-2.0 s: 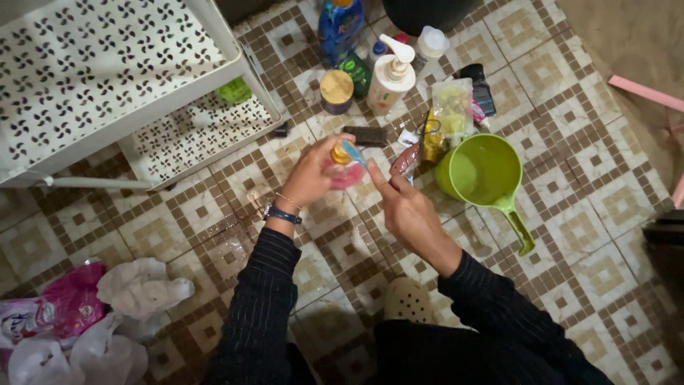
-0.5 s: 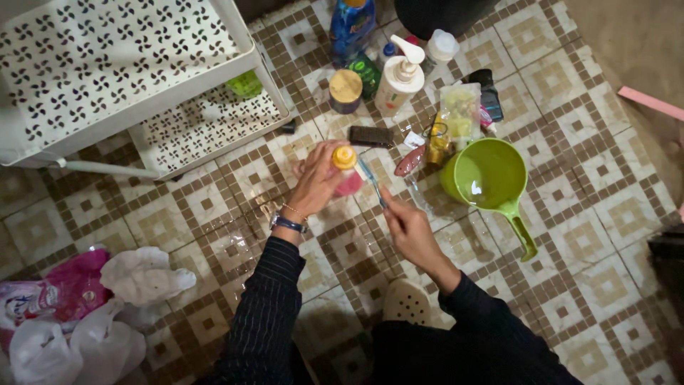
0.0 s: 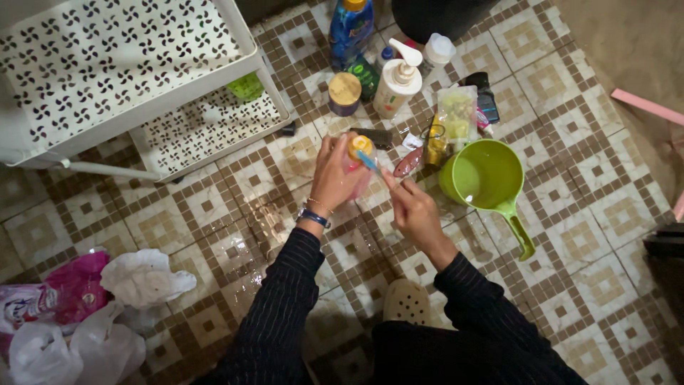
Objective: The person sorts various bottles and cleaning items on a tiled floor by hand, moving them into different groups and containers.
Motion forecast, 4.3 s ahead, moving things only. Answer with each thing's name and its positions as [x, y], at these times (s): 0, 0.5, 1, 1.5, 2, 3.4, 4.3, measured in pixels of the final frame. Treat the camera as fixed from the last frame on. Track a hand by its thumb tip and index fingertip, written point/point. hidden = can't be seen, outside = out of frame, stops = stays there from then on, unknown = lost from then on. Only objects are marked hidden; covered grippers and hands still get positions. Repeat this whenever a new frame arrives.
clear bottle of pink liquid with yellow cap: [358, 163] [352, 165] [345, 169] [336, 177] [315, 179] [314, 155] [321, 154]
blue toothbrush: [376, 169] [375, 162] [364, 176] [358, 174] [336, 180] [350, 171] [357, 159]
left hand: [363, 166]/[352, 135] [348, 167]/[352, 127] [351, 179]/[342, 140] [330, 180]/[322, 158] [302, 179]/[286, 160] [309, 163]/[295, 157] [325, 174]/[312, 139]
right hand: [397, 196]/[385, 166] [386, 198]/[379, 165] [382, 209]/[373, 175] [369, 204]/[359, 169] [350, 216]/[336, 183] [362, 196]/[356, 166] [363, 186]/[363, 157]

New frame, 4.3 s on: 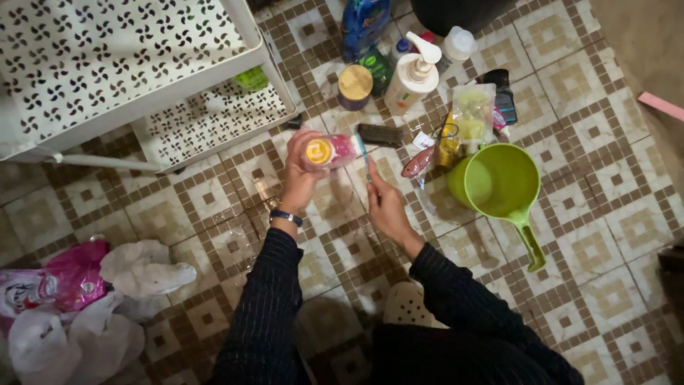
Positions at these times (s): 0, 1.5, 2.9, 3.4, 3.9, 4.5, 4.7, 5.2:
clear bottle of pink liquid with yellow cap: [329, 151] [306, 176] [333, 170] [331, 176] [323, 170] [303, 168] [299, 172] [301, 177]
blue toothbrush: [366, 158] [322, 176] [353, 169] [377, 205] [336, 161] [340, 175] [340, 166] [334, 165]
left hand: [331, 171]/[320, 135] [296, 179]/[286, 149] [325, 175]/[320, 123] [346, 186]/[329, 138] [337, 183]/[321, 139] [296, 173]/[279, 144] [296, 180]/[280, 150] [299, 192]/[290, 154]
right hand: [370, 186]/[372, 157] [337, 210]/[327, 172] [364, 201]/[359, 163] [388, 224]/[376, 193] [356, 199]/[345, 159] [348, 214]/[337, 175] [346, 204]/[339, 164] [349, 205]/[340, 168]

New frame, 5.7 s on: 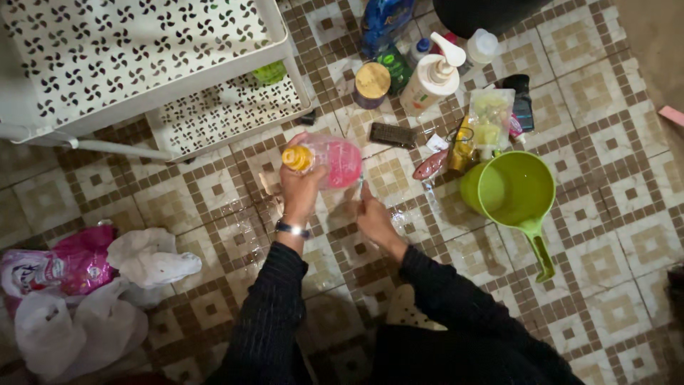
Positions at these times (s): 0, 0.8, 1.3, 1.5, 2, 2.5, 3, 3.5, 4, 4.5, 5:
clear bottle of pink liquid with yellow cap: [326, 161] [336, 158] [323, 165] [328, 154] [396, 158] [427, 152] [423, 151] [431, 145] [430, 150] [423, 147] [390, 139]
blue toothbrush: [362, 189] [394, 182] [389, 179] [395, 175] [432, 188] [432, 188] [432, 188] [432, 188] [432, 188] [417, 181] [446, 178]
left hand: [324, 170]/[308, 137] [299, 148]/[307, 143] [290, 150]/[295, 144] [296, 149]/[292, 144] [406, 160]/[393, 129] [433, 159]/[437, 128] [421, 168]/[421, 130] [431, 166]/[431, 125] [432, 159]/[439, 123] [426, 155]/[428, 112] [400, 140]/[393, 102]
right hand: [366, 213]/[366, 181] [395, 208]/[399, 177] [416, 206]/[394, 174] [400, 205]/[394, 169] [493, 169]/[489, 171] [476, 129]/[458, 136] [488, 151]/[476, 159] [476, 141]/[478, 131] [485, 145]/[472, 144] [416, 195]/[418, 178] [448, 189]/[451, 179]

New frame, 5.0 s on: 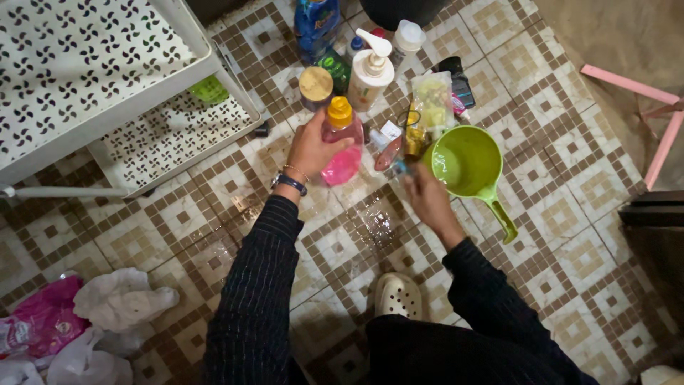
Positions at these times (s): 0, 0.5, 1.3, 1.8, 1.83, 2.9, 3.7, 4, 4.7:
clear bottle of pink liquid with yellow cap: [341, 142] [347, 165] [348, 165] [341, 156] [341, 158] [355, 151] [353, 158] stops
blue toothbrush: [404, 171] [386, 150] [384, 147] [398, 165] [403, 172] [388, 195] stops
left hand: [350, 141]/[337, 106] [356, 162]/[353, 130] [358, 165]/[352, 126] [350, 155]/[341, 118] [351, 156]/[342, 119] [361, 172]/[357, 137] [351, 179]/[347, 145] [359, 175]/[361, 143] [355, 184]/[346, 150]
right hand: [408, 181]/[409, 172] [416, 152]/[420, 156] [412, 145]/[412, 147] [427, 167]/[428, 162] [434, 162]/[436, 158] [443, 150]/[442, 156] [440, 156]/[435, 166] [390, 140]/[375, 148] [444, 155]/[452, 157]

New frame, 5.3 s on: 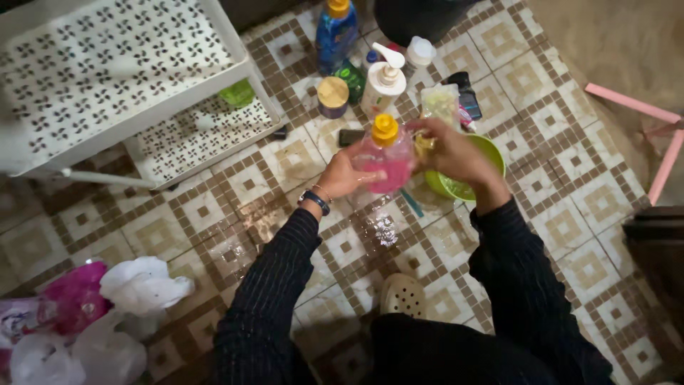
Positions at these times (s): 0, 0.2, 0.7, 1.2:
clear bottle of pink liquid with yellow cap: [385, 157] [377, 147] [281, 126] [181, 84]
left hand: [382, 178]/[378, 147] [374, 174]/[368, 134] [286, 174]/[263, 128] [203, 125]/[151, 72]
right hand: [411, 165]/[409, 127] [391, 180]/[381, 134] [298, 162]/[276, 102] [214, 117]/[179, 42]

